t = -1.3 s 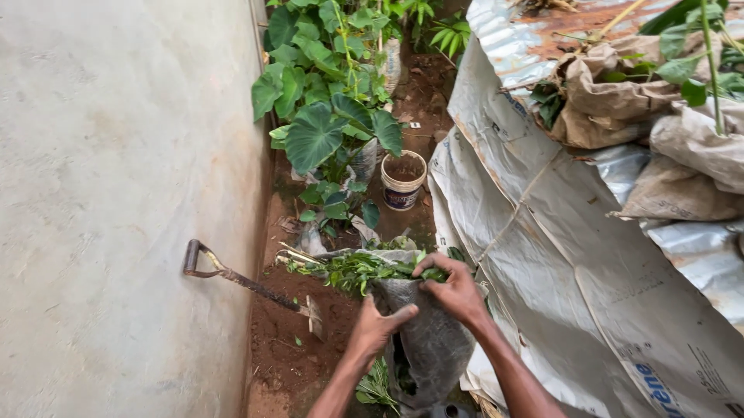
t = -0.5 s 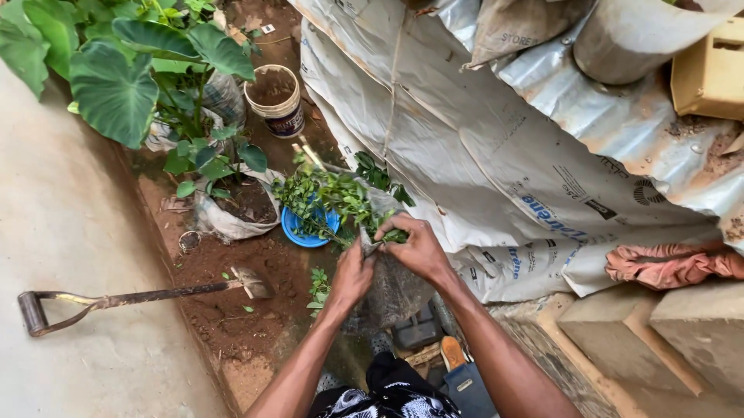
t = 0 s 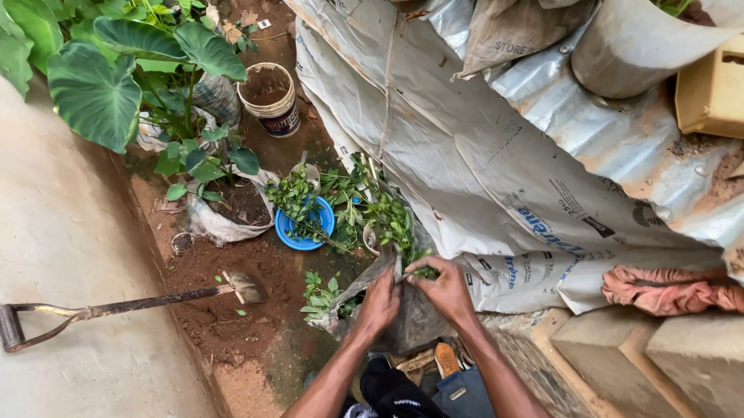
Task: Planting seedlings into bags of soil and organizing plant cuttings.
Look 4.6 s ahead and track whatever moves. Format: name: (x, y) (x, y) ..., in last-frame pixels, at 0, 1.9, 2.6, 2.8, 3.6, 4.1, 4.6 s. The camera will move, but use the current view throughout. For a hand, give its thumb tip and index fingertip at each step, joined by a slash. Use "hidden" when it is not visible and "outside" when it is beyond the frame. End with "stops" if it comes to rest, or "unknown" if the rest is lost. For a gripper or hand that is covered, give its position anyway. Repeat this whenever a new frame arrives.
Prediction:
grey plastic bag: (389, 308) (433, 246) (437, 246) (436, 246) (416, 245) stops
bunch of leafy cuttings with pale stems: (392, 221) (474, 279) (471, 272) (467, 273) (446, 270) stops
left hand: (393, 290)/(398, 261) (435, 260)/(423, 244) (436, 262)/(436, 250) (434, 266)/(433, 253) (376, 285)/(377, 278) (292, 270)/(293, 261) (247, 325)/(254, 316)
right hand: (411, 283)/(408, 274) (468, 288)/(469, 297) (461, 275)/(464, 282) (462, 276)/(465, 284) (425, 289)/(420, 290) (364, 255)/(356, 256) (317, 260)/(313, 264)

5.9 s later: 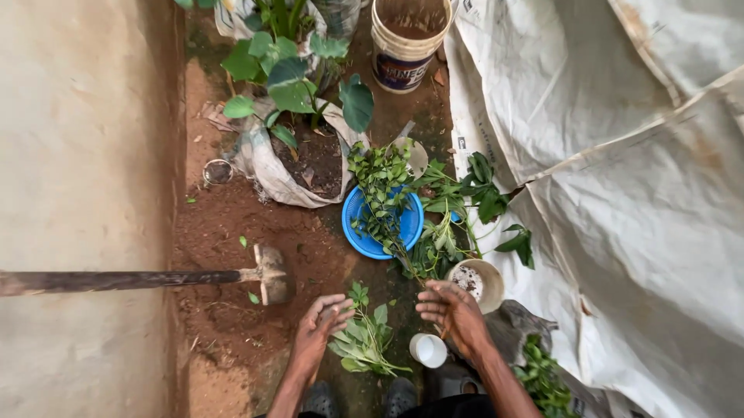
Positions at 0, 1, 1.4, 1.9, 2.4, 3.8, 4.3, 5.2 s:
bunch of neem branches: (381, 189) (381, 189) (381, 189) (394, 184) (411, 182) (364, 162) (323, 147) (321, 146)
blue plastic basket: (382, 219) (382, 219) (382, 219) (382, 219) (382, 219) (382, 219) (392, 217) (378, 244)
left hand: (335, 306)/(342, 298) (360, 252)/(359, 240) (361, 252)/(358, 241) (360, 253)/(355, 242) (361, 248)/(359, 240) (336, 245)/(338, 245) (310, 243)/(315, 247) (311, 243)/(314, 249)
right hand: (443, 288)/(429, 285) (412, 237)/(409, 235) (410, 238)/(408, 237) (397, 240)/(404, 235) (405, 235)/(410, 240) (399, 242)/(393, 239) (416, 237)/(425, 242) (405, 263)/(407, 259)

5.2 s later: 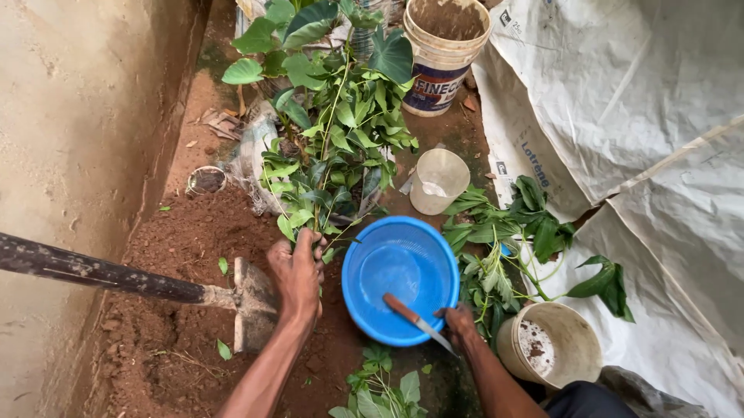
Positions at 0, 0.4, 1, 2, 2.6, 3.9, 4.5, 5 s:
bunch of neem branches: (337, 139) (342, 143) (345, 146) (335, 138) (311, 134) (382, 137) (365, 134) (346, 123)
blue plastic basket: (400, 281) (399, 295) (400, 306) stops
knife with wooden handle: (417, 322) (417, 322) (400, 325) (432, 256) (442, 251) (482, 217) (434, 236) (268, 327)
left hand: (310, 234)/(314, 247) (313, 236)/(314, 251) (318, 235)/(308, 243) (301, 229)/(301, 248) (281, 232)/(277, 254) (328, 233)/(335, 243) (318, 220)/(323, 235) (301, 220)/(310, 240)
right hand: (436, 312)/(438, 307) (437, 327)/(442, 321) (423, 317)/(433, 303) (433, 257)/(441, 258) (435, 259)/(434, 250) (445, 236)/(440, 245) (435, 254)/(438, 250) (385, 294)/(378, 279)

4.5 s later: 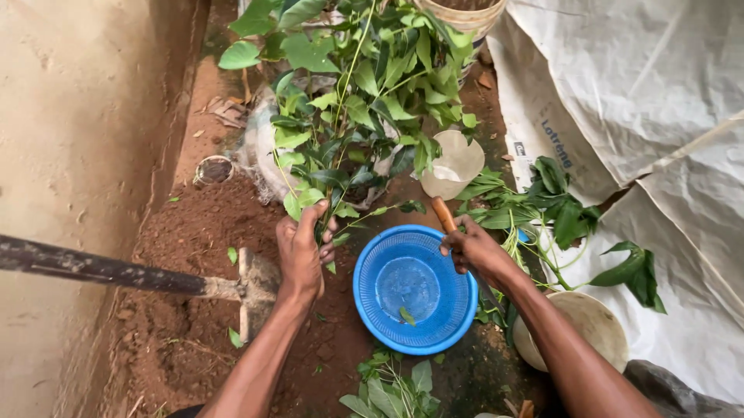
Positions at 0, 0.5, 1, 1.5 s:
bunch of neem branches: (366, 110) (343, 100) (258, 89) (236, 92)
knife with wooden handle: (452, 230) (394, 275) hidden hidden
left hand: (319, 205)/(326, 221) (301, 206)/(312, 226) (233, 197)/(249, 218) (219, 198)/(239, 224)
right hand: (445, 236)/(447, 232) (393, 279)/(385, 263) (304, 290)/(289, 302) (303, 276)/(298, 281)

